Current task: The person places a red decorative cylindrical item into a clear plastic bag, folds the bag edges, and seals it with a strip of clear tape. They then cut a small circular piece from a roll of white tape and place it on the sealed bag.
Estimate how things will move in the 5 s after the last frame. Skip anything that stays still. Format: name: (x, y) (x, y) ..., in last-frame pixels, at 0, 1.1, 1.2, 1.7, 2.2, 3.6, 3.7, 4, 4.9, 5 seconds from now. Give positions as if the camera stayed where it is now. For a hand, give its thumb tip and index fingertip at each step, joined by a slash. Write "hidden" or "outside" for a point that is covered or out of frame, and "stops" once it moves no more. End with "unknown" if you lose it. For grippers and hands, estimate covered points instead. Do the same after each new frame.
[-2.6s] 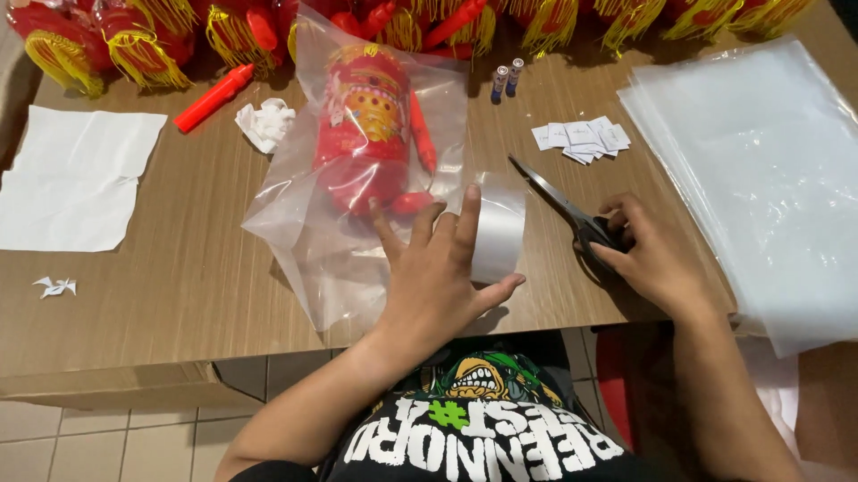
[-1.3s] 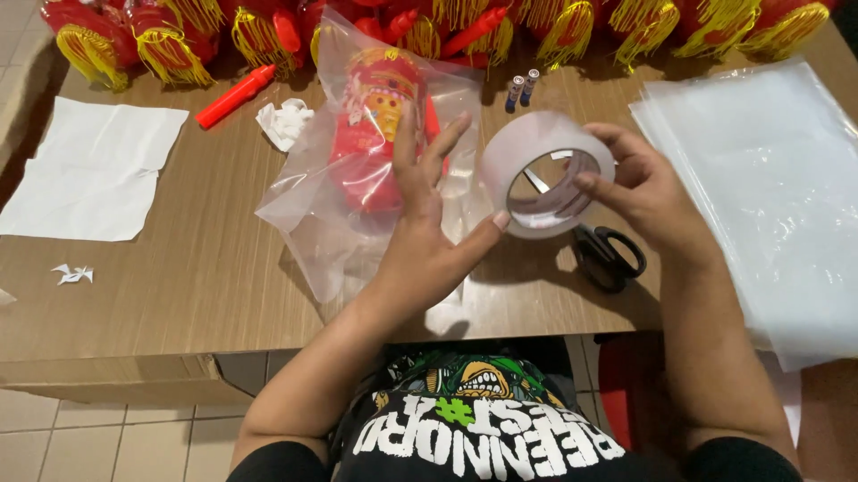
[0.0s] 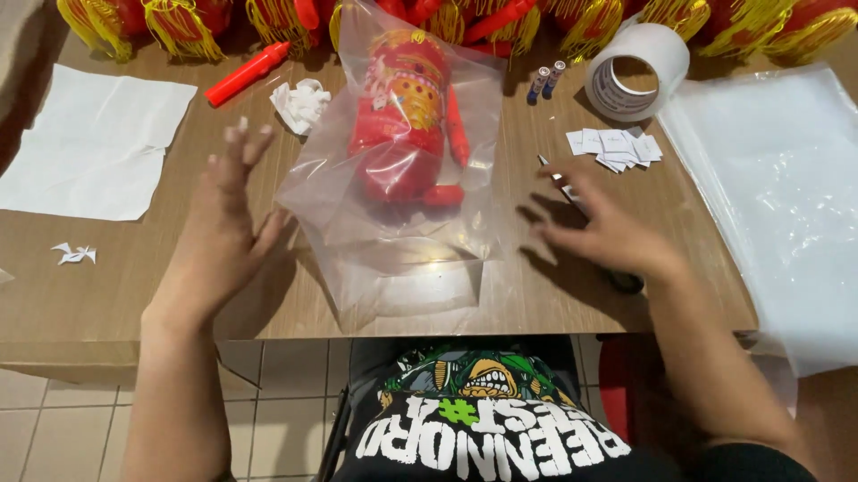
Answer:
clear plastic bag with red lantern: (399, 161) (440, 186) (442, 181) (447, 162) (447, 157) (409, 180) (409, 181) (407, 177) (403, 173) (398, 174)
left hand: (281, 211)/(226, 129) (394, 248)/(367, 153) (391, 244)/(383, 166) (356, 215)/(308, 139) (333, 181)/(250, 132) (275, 228)/(215, 198) (278, 227)/(214, 197) (309, 243)/(223, 230) (407, 220)/(390, 158) (406, 221)/(389, 159)
right hand: (537, 224)/(540, 171) (545, 245)/(514, 217) (535, 254)/(510, 224) (545, 199)/(517, 213) (586, 194)/(545, 196) (534, 200)/(523, 227) (531, 199)/(523, 222) (531, 197)/(524, 217) (483, 167)/(490, 140) (438, 167)/(432, 128)

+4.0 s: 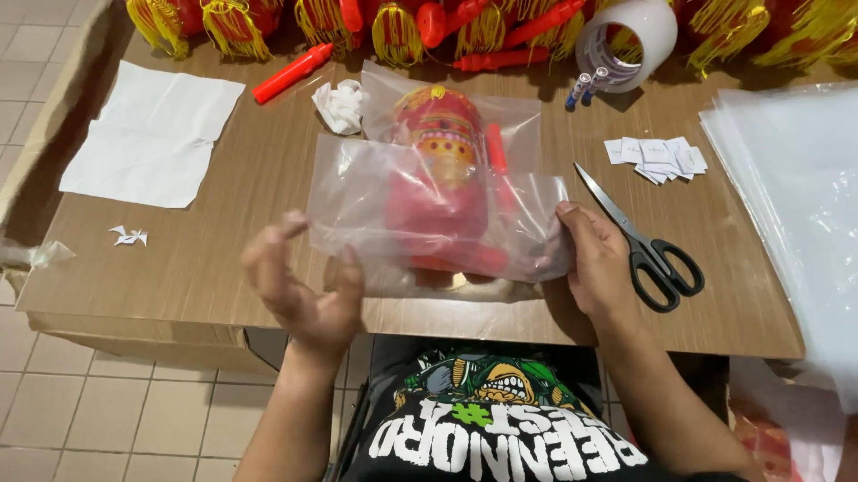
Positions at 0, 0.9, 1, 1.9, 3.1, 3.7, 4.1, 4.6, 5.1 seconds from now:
clear plastic bag with red lantern: (440, 182) (435, 180) (429, 181) (416, 178) (413, 177) (413, 173) stops
strip of clear tape: hidden hidden hidden (428, 159) (435, 180) (434, 172) (434, 164) (431, 162) (430, 155)
left hand: (344, 243)/(268, 228) (440, 226)/(427, 165) (438, 227)/(427, 165) (428, 227)/(418, 188) (438, 235)/(444, 210) (440, 235)/(446, 208) (443, 227)/(447, 189) stops
right hand: (565, 208)/(556, 228) (520, 177)/(529, 150) (475, 176)/(471, 137) (455, 153)/(467, 144) (429, 187)/(434, 162) (433, 161)/(442, 154) (432, 160)/(440, 152) (424, 160)/(439, 151) (421, 146)/(436, 118)

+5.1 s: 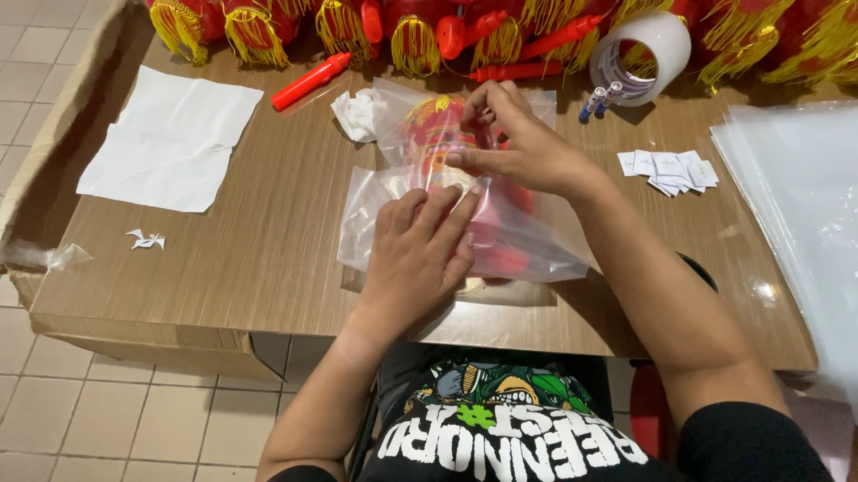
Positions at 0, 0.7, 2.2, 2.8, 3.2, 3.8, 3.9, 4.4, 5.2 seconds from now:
clear plastic bag with red lantern: (449, 178) (454, 180) (509, 188) (531, 171) stops
black-handled scissors: (697, 270) (697, 270) (697, 270) (697, 270) (697, 270) (697, 270) (697, 270) (661, 261) (674, 231)
small white paper label: hidden hidden (706, 171) (707, 166) (721, 146) (570, 182) (553, 168) (528, 146) (531, 152)
left hand: (468, 236)/(475, 193) (470, 235)/(469, 190) (434, 231)/(418, 200) (450, 211)/(413, 160) (446, 141)/(432, 104) (581, 168)/(571, 179) (559, 158)/(549, 174) (527, 137)/(535, 138) (526, 143)/(531, 150)
right hand: (450, 155)/(464, 129) (453, 137)/(470, 128) (706, 176)/(710, 166) (696, 181)/(725, 160) (726, 151)/(745, 137) (625, 193)/(621, 164) (651, 209)/(645, 182) (663, 293)/(677, 272) (638, 314)/(670, 248)

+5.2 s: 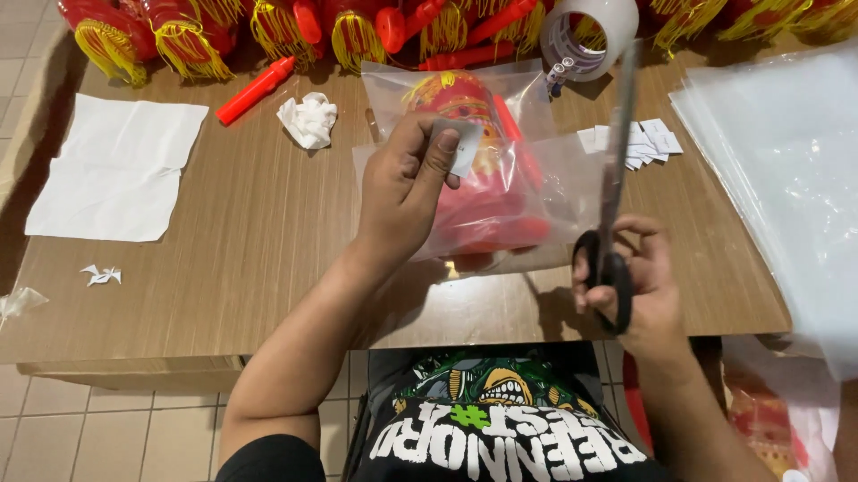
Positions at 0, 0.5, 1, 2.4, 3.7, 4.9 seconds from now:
black-handled scissors: (610, 214) (521, 237) (510, 232) (515, 227) (511, 234) (511, 236)
small white paper label: (459, 146) (484, 167) (484, 175) (491, 180) (477, 188) (482, 196)
left hand: (450, 138)/(460, 144) (480, 158)/(483, 173) (489, 166)/(492, 183) (497, 172)/(499, 191) (484, 173)/(477, 197) (490, 183)/(482, 202)
right hand: (592, 300)/(620, 228) (505, 307)/(523, 239) (499, 300)/(509, 235) (504, 293)/(512, 235) (507, 298)/(514, 247) (507, 301)/(514, 248)

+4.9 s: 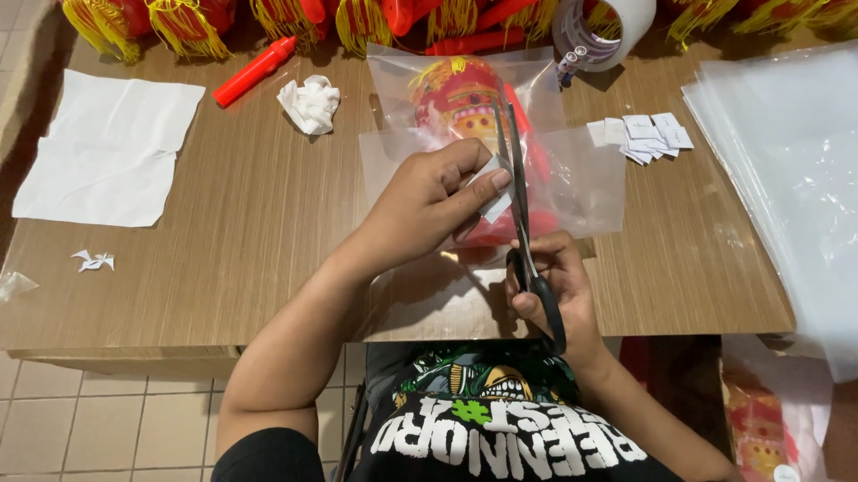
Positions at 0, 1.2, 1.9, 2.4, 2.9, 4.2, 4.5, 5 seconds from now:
small white paper label: (493, 190) (503, 177) (501, 188) (493, 196) (488, 200) (494, 216) (489, 217) (504, 198)
left hand: (502, 177)/(493, 196) (514, 186)/(504, 211) (511, 193)/(500, 222) (506, 202)/(490, 227) (500, 206)/(481, 229) (499, 224)/(512, 232) (493, 228)/(510, 232) (508, 204)/(505, 211)
right hand: (514, 298)/(522, 243) (524, 290)/(532, 239) (525, 293)/(532, 239) (525, 300)/(537, 246) (523, 300)/(533, 247) (531, 313)/(537, 249) (527, 312)/(536, 251) (533, 300)/(541, 245)

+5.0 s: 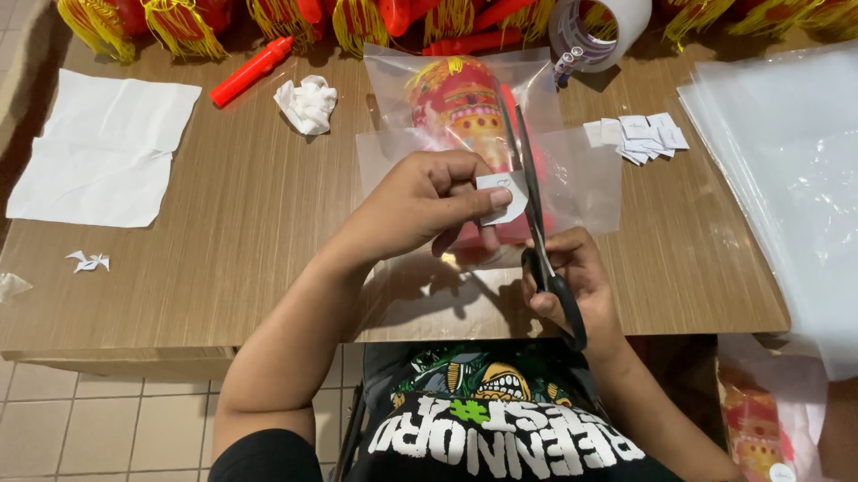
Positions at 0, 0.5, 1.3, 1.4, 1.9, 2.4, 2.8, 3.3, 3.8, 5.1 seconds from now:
small white paper label: (501, 198) (505, 181) (502, 199) (502, 199) (497, 203) (492, 207) (494, 208) (508, 184) (500, 195) (488, 202)
left hand: (505, 204)/(503, 212) (513, 188)/(515, 197) (506, 206)/(501, 223) (507, 206)/(501, 222) (503, 215)/(502, 229) (495, 220)/(482, 232) (493, 218)/(483, 224) (513, 190)/(510, 211) (501, 203)/(495, 230) (487, 217)/(489, 229)

